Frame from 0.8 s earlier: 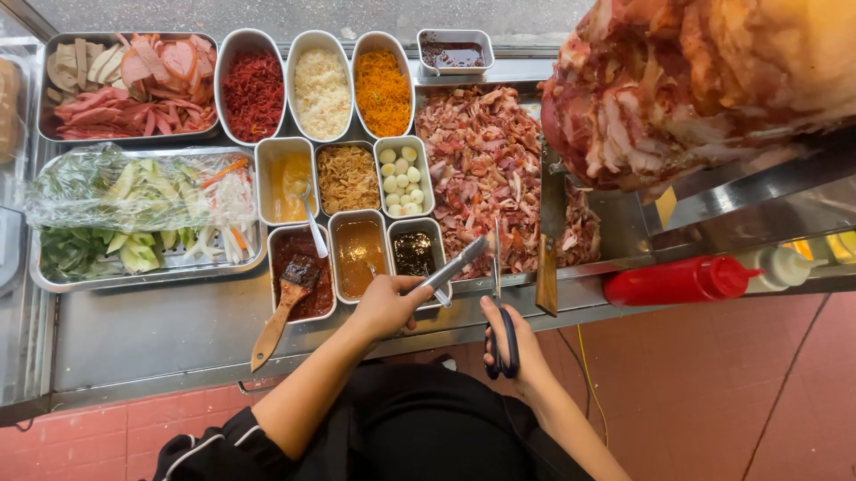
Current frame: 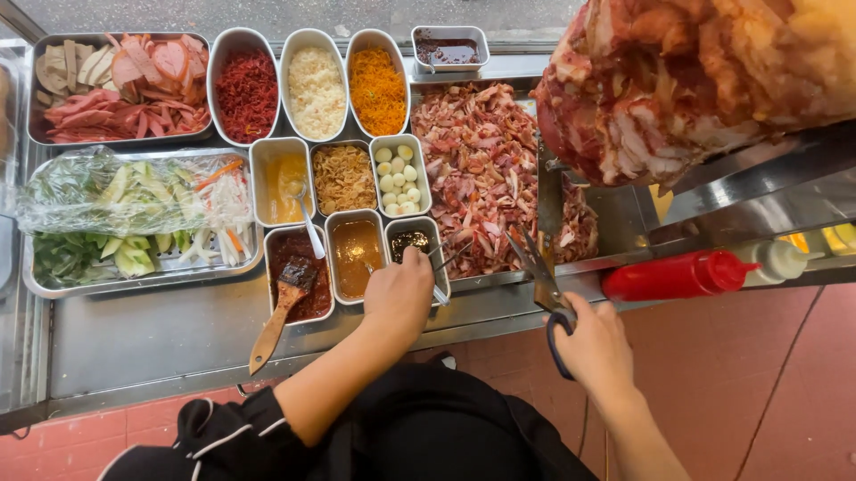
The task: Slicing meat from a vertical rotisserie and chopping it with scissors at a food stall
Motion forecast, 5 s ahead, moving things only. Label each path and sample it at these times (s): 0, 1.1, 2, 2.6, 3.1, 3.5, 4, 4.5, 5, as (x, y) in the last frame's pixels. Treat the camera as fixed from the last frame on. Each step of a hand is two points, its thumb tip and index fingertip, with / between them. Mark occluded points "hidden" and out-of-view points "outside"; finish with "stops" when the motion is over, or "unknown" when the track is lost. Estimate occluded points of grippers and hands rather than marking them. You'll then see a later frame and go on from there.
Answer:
metal tongs: (439, 261) (431, 180) (431, 225) (440, 193) (438, 154) (442, 191) (444, 190) (446, 217) (469, 220)
black-handled kitchen scissors: (551, 297) (523, 214) (500, 224) (524, 263) (513, 189) (517, 209) (506, 240) (511, 292) (528, 320)
left hand: (420, 286)/(414, 267) (428, 203)/(419, 200) (420, 264)/(400, 250) (434, 206)/(421, 204) (437, 210)/(418, 161) (440, 216)/(418, 212) (439, 216)/(423, 205) (447, 246)/(423, 225) (486, 258)/(463, 222)
right hand: (552, 325)/(565, 300) (522, 231)/(523, 206) (501, 246)/(501, 220) (531, 283)/(528, 260) (506, 210)/(513, 189) (496, 223)/(520, 214) (497, 245)/(502, 247) (505, 325)/(520, 314) (518, 344)/(528, 330)

